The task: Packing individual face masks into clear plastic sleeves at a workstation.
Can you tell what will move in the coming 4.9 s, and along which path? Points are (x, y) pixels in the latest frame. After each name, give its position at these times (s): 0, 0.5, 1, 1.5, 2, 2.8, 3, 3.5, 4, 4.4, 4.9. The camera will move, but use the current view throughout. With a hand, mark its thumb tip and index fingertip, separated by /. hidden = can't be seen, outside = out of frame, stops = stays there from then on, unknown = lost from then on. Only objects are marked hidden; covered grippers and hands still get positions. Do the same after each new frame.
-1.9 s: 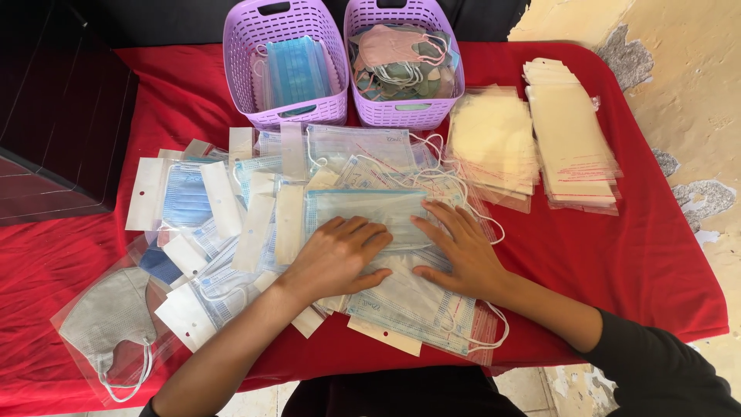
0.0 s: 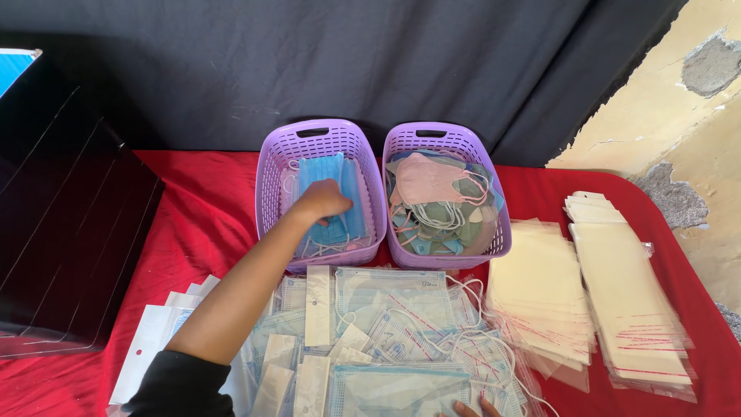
light blue surgical mask: (330, 197) (313, 193) (375, 242) outside outside outside (445, 408) outside (442, 416) outside outside
clear plastic sleeve with white header: (625, 290) (625, 290) (625, 290) (625, 290) (625, 290) (624, 290) (576, 316) (453, 380) (380, 361) (406, 379) outside
left hand: (355, 208)/(335, 198) (322, 170)/(320, 167) (329, 223)/(329, 218) (381, 391)/(383, 383) (423, 411)/(423, 397) (407, 406)/(400, 368) (390, 393)/(392, 374) (394, 398)/(402, 384) (373, 383)/(401, 344) (385, 400)/(385, 341) outside/(409, 385)

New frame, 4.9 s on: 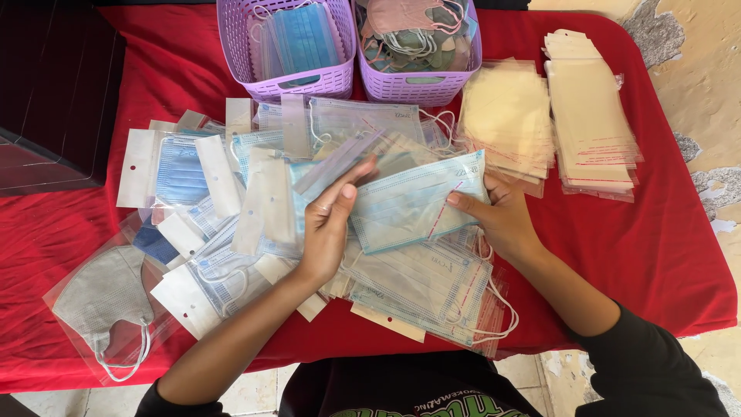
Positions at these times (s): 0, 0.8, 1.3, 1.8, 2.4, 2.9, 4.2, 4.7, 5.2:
light blue surgical mask: (417, 203) (413, 224) (467, 193) (451, 179) (442, 178) (444, 169) (438, 175) (433, 190) (425, 182)
clear plastic sleeve with white header: (353, 185) (330, 165) (328, 158) (332, 171) (334, 164) (334, 161) (329, 162) (322, 162) (338, 150)
left hand: (358, 187)/(374, 161) (366, 186)/(355, 167) (366, 185)/(361, 156) (375, 196)/(371, 161) (379, 200)/(376, 168) (384, 205)/(368, 153) (382, 210)/(358, 150) (375, 195)/(358, 165) (373, 196)/(356, 156)
right hand: (444, 196)/(449, 179) (451, 202)/(447, 186) (511, 172)/(506, 155) (499, 165)/(493, 149) (492, 166)/(492, 153) (487, 172)/(485, 158) (483, 181)/(484, 170) (486, 189)/(486, 177) (470, 196)/(464, 187)

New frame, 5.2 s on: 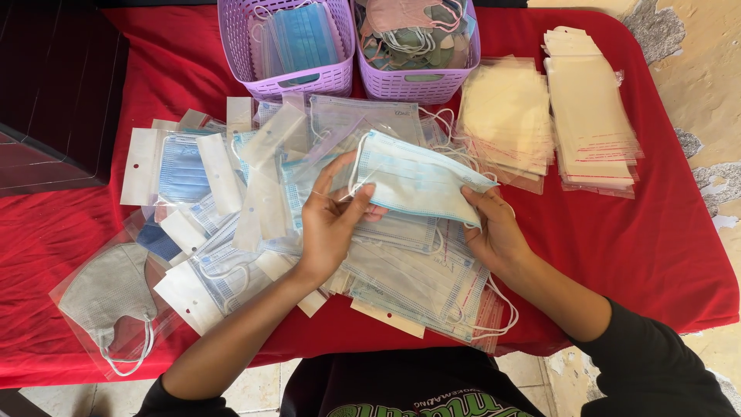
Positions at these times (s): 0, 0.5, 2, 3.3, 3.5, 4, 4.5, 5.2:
light blue surgical mask: (421, 177) (423, 184) (409, 188) (399, 181) stops
clear plastic sleeve with white header: (333, 145) (355, 160) (375, 181) (383, 172) (382, 170) (378, 177) (378, 167) (372, 171)
left hand: (369, 190)/(352, 151) (401, 218)/(399, 191) (385, 208)/(396, 181) (375, 208)/(373, 171) (365, 207)/(367, 177) (362, 202)/(368, 177) (371, 207)/(370, 187) (395, 228)/(395, 208)
right hand: (466, 191)/(461, 182) (460, 193)/(460, 175) (449, 195)/(444, 181) (447, 198)/(446, 181) (449, 196)/(448, 176) (446, 200)/(445, 182) (446, 195)/(450, 177) (449, 198)/(450, 184)

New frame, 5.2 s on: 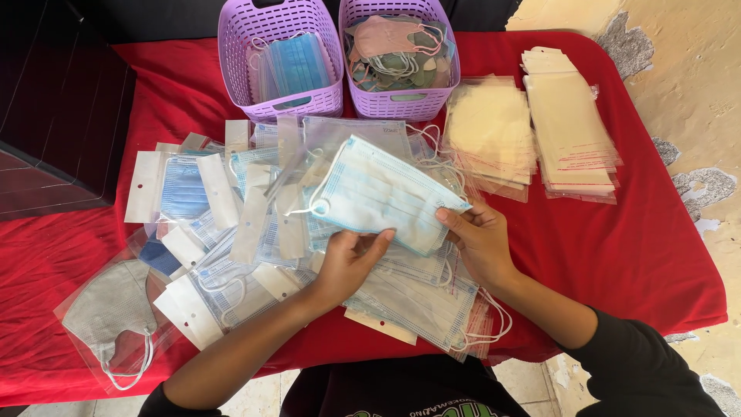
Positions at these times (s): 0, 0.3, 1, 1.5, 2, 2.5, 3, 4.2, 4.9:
light blue surgical mask: (388, 195) (391, 207) (382, 202) (380, 202) (357, 190) (423, 132) (376, 206) (377, 203) (319, 205)
clear plastic sleeve with white header: (365, 188) (361, 197) (353, 192) (359, 194) (342, 184) (406, 121) (364, 206) (365, 202) (307, 203)
pile of packaged masks: (315, 236) (315, 236) (315, 236) (315, 236) (315, 236) (315, 236) (315, 236) (322, 231) (282, 231)
left hand: (389, 242)/(388, 222) (403, 249)/(403, 221) (398, 239)/(405, 218) (402, 244)/(408, 222) (373, 224)/(391, 219) (383, 236)/(394, 209) (419, 319)/(447, 280) (454, 238)/(469, 219) (397, 240)/(414, 223)
right hand: (439, 211)/(440, 198) (438, 210)/(436, 199) (436, 213)/(433, 205) (434, 214)/(433, 216) (456, 194)/(450, 176) (485, 171)/(479, 170) (432, 200)/(429, 182) (453, 275)/(447, 255) (441, 233)/(433, 207)

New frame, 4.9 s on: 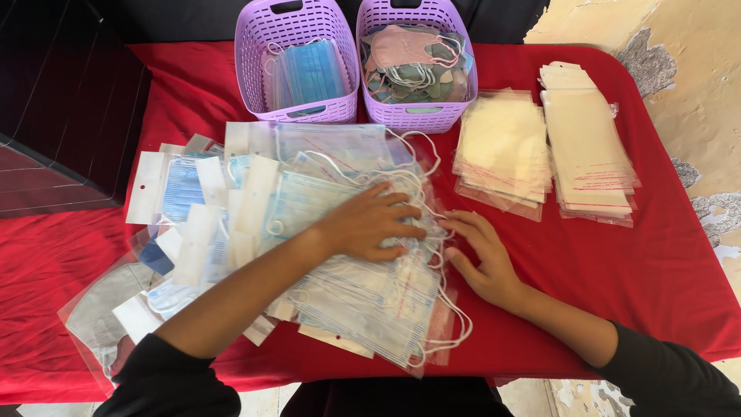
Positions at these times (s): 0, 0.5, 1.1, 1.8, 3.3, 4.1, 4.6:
light blue surgical mask: (326, 214) (290, 207) (290, 216) (255, 202) (246, 207) (255, 206) (255, 206)
clear plastic sleeve with white header: (315, 212) (279, 203) (278, 214) (242, 200) (235, 208) (244, 209) (244, 209)
pile of packaged masks: (289, 241) (267, 235) (263, 238) (231, 234) (234, 236) (237, 224) (237, 224)
left hand: (404, 253)/(423, 236) (373, 240)/(404, 220) (401, 236)/(405, 204) (377, 212)/(380, 189) (340, 205)/(347, 203) (348, 70)/(322, 84) (333, 83)/(312, 82)
right hand: (450, 249)/(443, 222) (430, 261)/(424, 226) (435, 257)/(429, 223) (434, 255)/(428, 224) (420, 277)/(411, 239) (420, 273)/(413, 247) (420, 271)/(412, 248)

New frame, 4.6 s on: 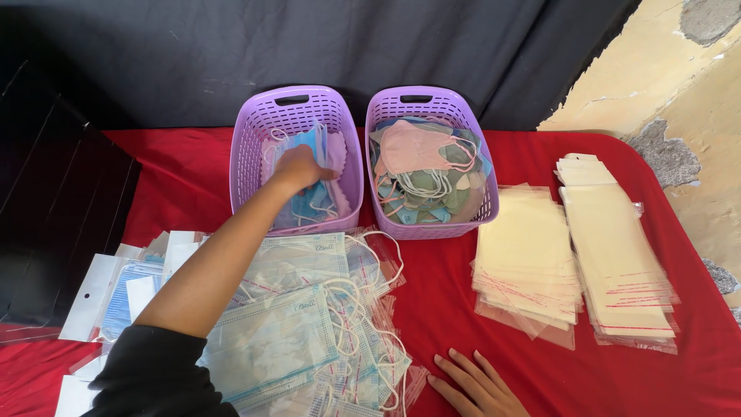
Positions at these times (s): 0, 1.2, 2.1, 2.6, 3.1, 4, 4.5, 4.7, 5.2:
light blue surgical mask: (308, 174) (439, 397) (441, 378) (451, 395) (444, 374) (506, 293) (494, 333) (479, 332) (485, 321)
clear plastic sleeve with white header: (613, 246) (613, 246) (605, 231) (460, 324) (412, 369) (325, 323) (329, 335) (341, 334) (346, 341)
left hand: (339, 174)/(316, 175) (408, 363)/(426, 331) (404, 368)/(401, 341) (424, 410)/(426, 356) (397, 386)/(407, 346) (379, 356)/(336, 298) (386, 371)/(352, 307) (401, 382)/(370, 311) (410, 393)/(381, 314)
right hand: (442, 411)/(430, 378) (489, 354)/(476, 330) (617, 252)/(612, 250) (464, 411)/(455, 398) (509, 349)/(509, 299) (544, 311)/(543, 296) (538, 330)/(531, 314) (522, 328)/(514, 311) (527, 322)/(528, 312)

